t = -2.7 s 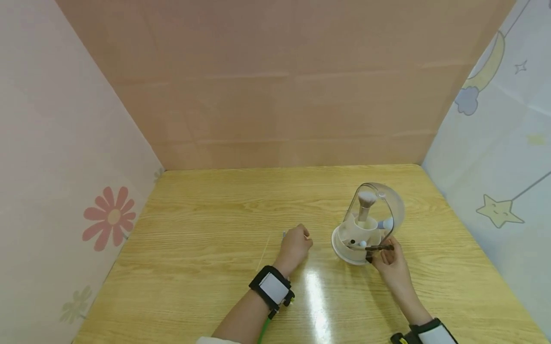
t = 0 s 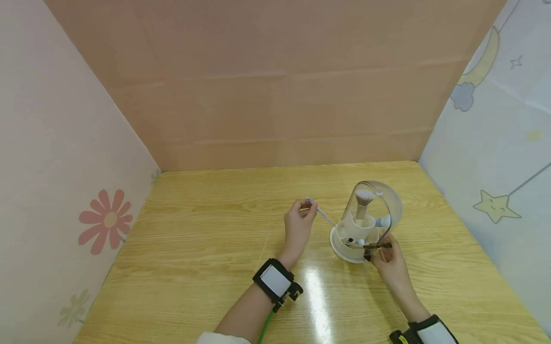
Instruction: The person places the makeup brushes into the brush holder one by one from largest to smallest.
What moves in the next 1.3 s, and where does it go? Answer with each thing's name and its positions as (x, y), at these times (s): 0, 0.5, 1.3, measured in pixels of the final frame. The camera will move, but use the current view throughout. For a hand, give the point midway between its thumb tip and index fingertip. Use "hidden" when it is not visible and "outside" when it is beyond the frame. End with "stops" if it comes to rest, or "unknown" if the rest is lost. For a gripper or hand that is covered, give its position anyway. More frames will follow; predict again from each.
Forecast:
slim white makeup brush: (322, 213) (335, 226) (339, 234)
left hand: (321, 205) (336, 218) (340, 226)

